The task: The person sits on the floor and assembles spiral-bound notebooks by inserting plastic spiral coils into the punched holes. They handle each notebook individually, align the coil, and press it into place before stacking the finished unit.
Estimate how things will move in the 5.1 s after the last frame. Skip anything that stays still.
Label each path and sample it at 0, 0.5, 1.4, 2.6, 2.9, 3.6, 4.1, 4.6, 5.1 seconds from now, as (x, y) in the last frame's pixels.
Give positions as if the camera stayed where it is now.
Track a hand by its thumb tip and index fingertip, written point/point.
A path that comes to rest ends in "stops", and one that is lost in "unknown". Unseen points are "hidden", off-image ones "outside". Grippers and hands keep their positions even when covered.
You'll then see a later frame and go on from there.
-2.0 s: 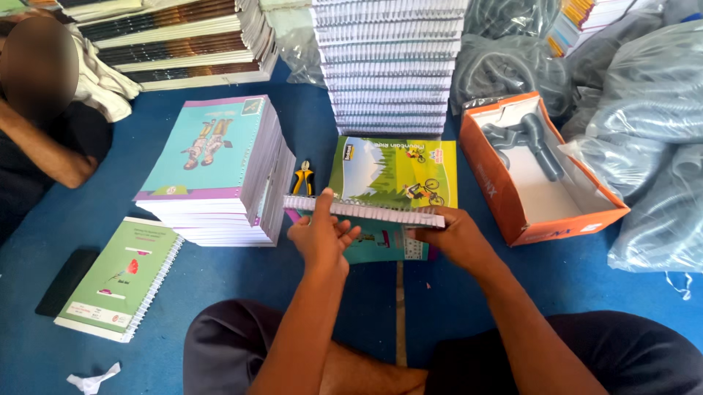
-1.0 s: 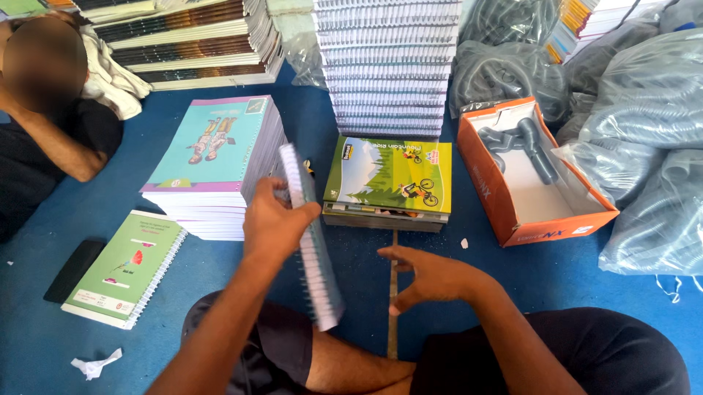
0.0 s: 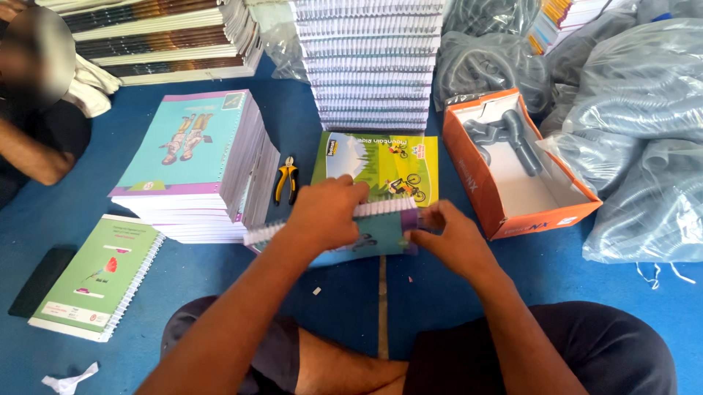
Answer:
left hand: (350, 221)/(360, 204) (369, 219)/(378, 181) (415, 201)/(415, 185) (409, 200)/(411, 187) (410, 201)/(416, 194) (410, 195)/(413, 190) (409, 199)/(414, 183) stops
right hand: (410, 235)/(425, 218) (424, 214)/(423, 203) (429, 200)/(420, 198) (422, 197)/(419, 196) (426, 196)/(419, 195) (431, 193)/(424, 192) (433, 192)/(426, 192) (425, 194)/(425, 196) (428, 198)/(429, 181)

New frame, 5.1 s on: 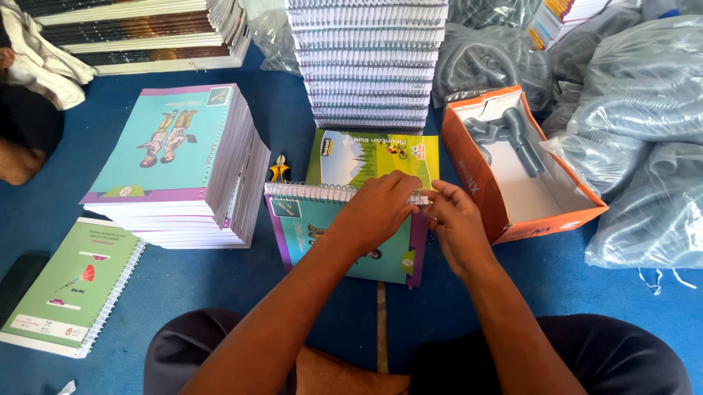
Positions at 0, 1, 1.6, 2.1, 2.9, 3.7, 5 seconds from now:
teal and purple spiral notebook: (347, 235) (343, 238) (355, 126) (358, 144) (359, 148) outside outside
left hand: (415, 211)/(416, 188) (288, 210)/(285, 196) (296, 109)/(289, 97) (309, 143)/(299, 131) (305, 161)/(297, 152) outside outside
right hand: (432, 203)/(432, 184) (404, 241)/(402, 220) (430, 124)/(436, 110) (416, 151)/(422, 136) (414, 172)/(416, 156) outside outside

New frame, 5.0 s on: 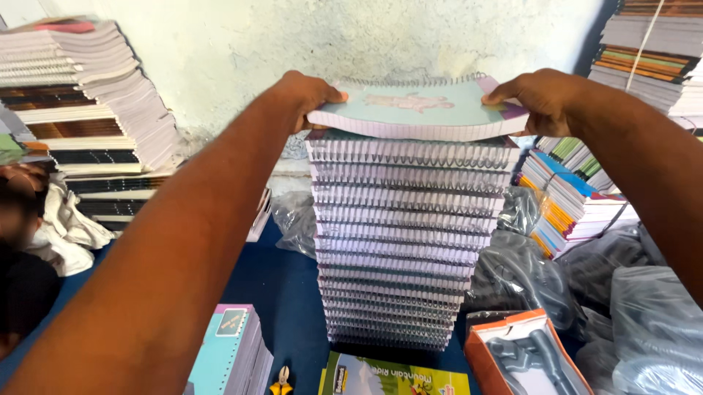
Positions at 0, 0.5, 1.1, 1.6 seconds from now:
left hand: (342, 94)/(332, 101) (340, 100)/(319, 97) (344, 103)/(331, 106) (292, 230)/(287, 225)
right hand: (487, 98)/(488, 105) (479, 111)/(488, 120) (479, 114)/(473, 130) (565, 216)/(544, 236)

